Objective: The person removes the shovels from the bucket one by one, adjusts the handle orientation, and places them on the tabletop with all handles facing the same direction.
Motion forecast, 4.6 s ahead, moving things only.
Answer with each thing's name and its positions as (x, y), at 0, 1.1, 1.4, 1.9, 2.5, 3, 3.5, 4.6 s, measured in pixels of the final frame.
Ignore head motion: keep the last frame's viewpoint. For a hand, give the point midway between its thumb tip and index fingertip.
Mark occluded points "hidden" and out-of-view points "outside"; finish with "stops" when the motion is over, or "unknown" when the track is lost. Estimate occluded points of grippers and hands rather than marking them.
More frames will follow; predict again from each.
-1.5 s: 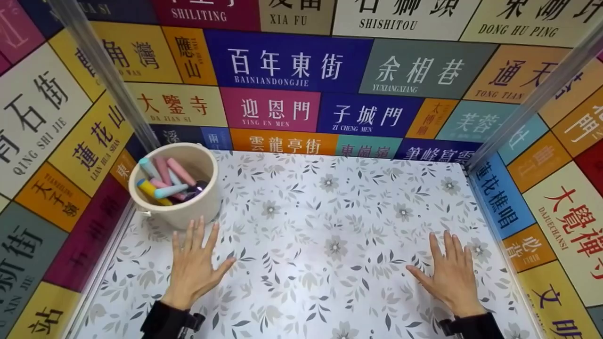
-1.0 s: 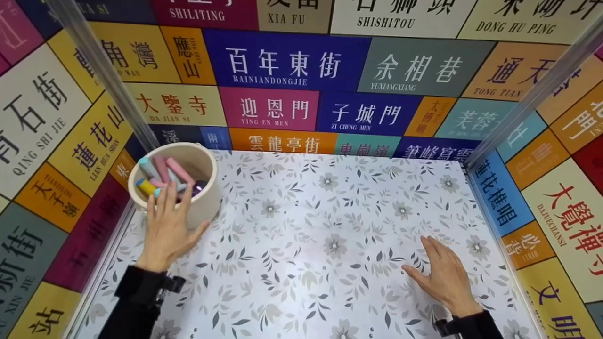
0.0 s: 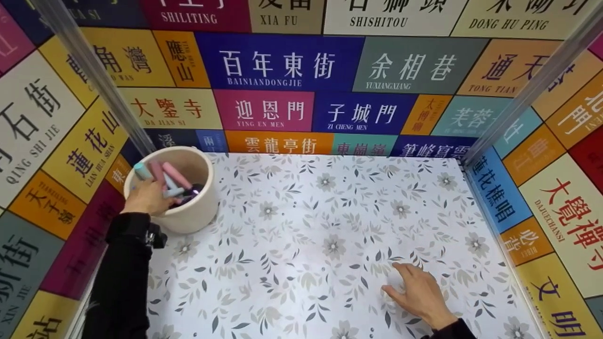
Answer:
light blue toy shovel: (174, 192) (178, 191) (178, 191) (175, 183) (157, 176) (141, 173) (151, 173) (293, 201)
left hand: (174, 181) (173, 181) (176, 185) (174, 173) (145, 177) (128, 189) (143, 192) (288, 219)
right hand: (393, 271) (394, 274) (395, 275) (398, 274) (400, 274) (405, 274) (409, 267) (355, 221)

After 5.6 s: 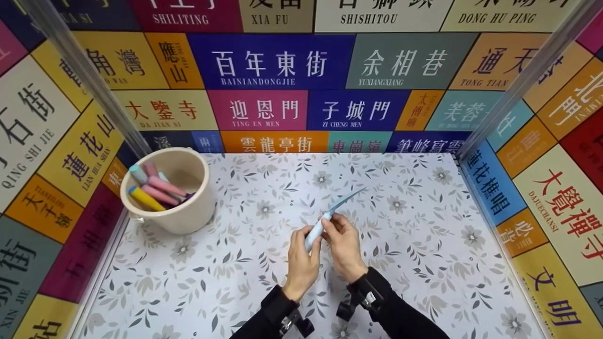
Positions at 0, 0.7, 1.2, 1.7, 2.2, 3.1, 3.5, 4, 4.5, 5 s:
light blue toy shovel: (329, 215) (348, 216) (389, 217) (419, 220) (433, 215) (423, 226) stops
left hand: (322, 228) (313, 232) (270, 237) (238, 244) (235, 247) (235, 250) (235, 250) (235, 250) (235, 246) (240, 246)
right hand: (328, 213) (349, 213) (390, 216) (423, 220) (436, 213) (431, 234) (432, 233) (432, 231) (431, 218) (407, 222)

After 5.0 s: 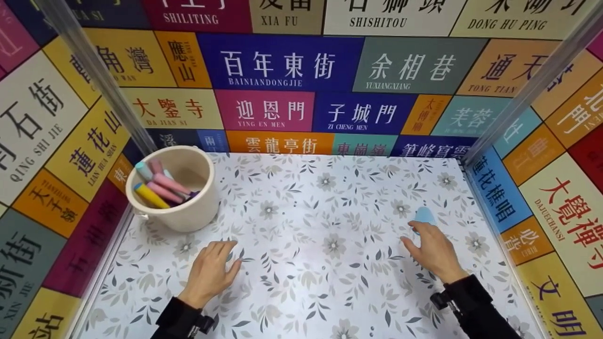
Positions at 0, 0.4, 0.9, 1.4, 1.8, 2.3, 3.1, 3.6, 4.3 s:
purple shovel with pink handle: (177, 187) (177, 187) (177, 187) (177, 187) (182, 190) (186, 193) (190, 193) (190, 193) (177, 189)
left hand: (244, 245) (249, 245) (246, 240) (215, 189) (191, 171) (193, 178) (194, 191) (193, 194) (178, 180)
right hand: (411, 227) (393, 236) (389, 246) (391, 247) (393, 249) (391, 249) (392, 252) (394, 253) (401, 251)

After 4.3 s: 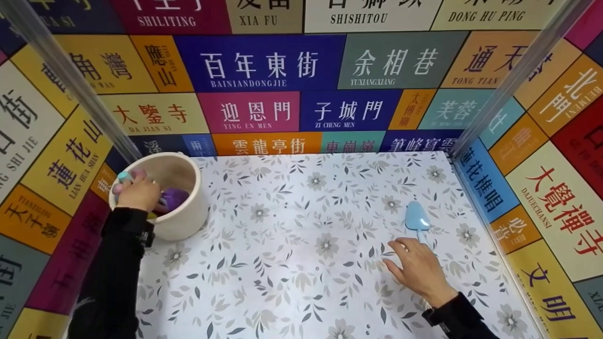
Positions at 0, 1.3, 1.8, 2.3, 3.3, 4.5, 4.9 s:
purple shovel with pink handle: (160, 199) (146, 199) (170, 196) (255, 224) (306, 252) (317, 252) (317, 251)
left hand: (163, 188) (149, 196) (176, 194) (261, 221) (313, 249) (307, 260) (308, 261)
right hand: (392, 248) (401, 247) (394, 235) (358, 225) (328, 242) (339, 236) (339, 235)

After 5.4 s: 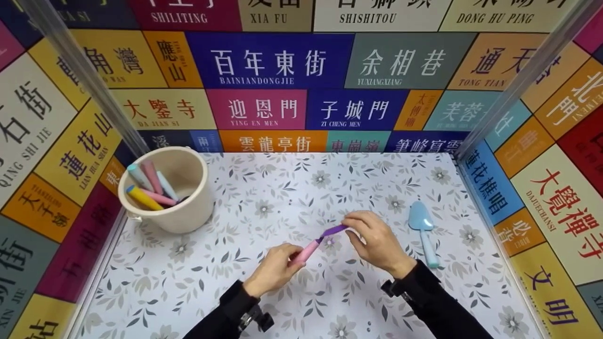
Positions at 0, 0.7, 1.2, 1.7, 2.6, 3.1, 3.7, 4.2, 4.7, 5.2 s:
purple shovel with pink handle: (318, 240) (301, 220) (322, 224) (328, 225) (334, 224) (364, 224) (389, 226) (389, 220) (388, 226) (391, 229)
left hand: (310, 253) (308, 239) (327, 241) (333, 242) (329, 242) (295, 240) (259, 247) (248, 251) stops
right hand: (351, 221) (351, 224) (331, 223) (328, 223) (335, 222) (364, 222) (391, 223) (392, 217) (391, 229) (395, 229)

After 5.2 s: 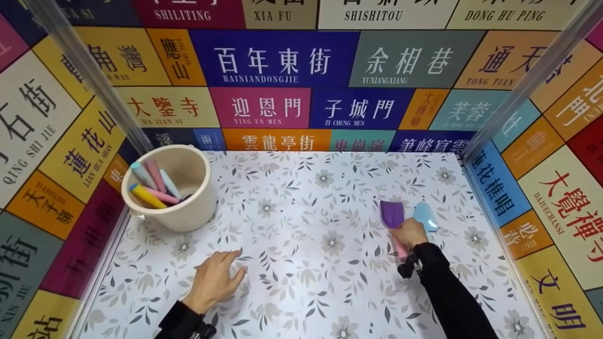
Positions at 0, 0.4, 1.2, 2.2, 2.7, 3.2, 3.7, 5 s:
left hand: (250, 254) (250, 255) (251, 256) (254, 256) (254, 254) (223, 212) (175, 171) (168, 174)
right hand: (399, 230) (399, 230) (400, 230) (393, 237) (388, 250) stops

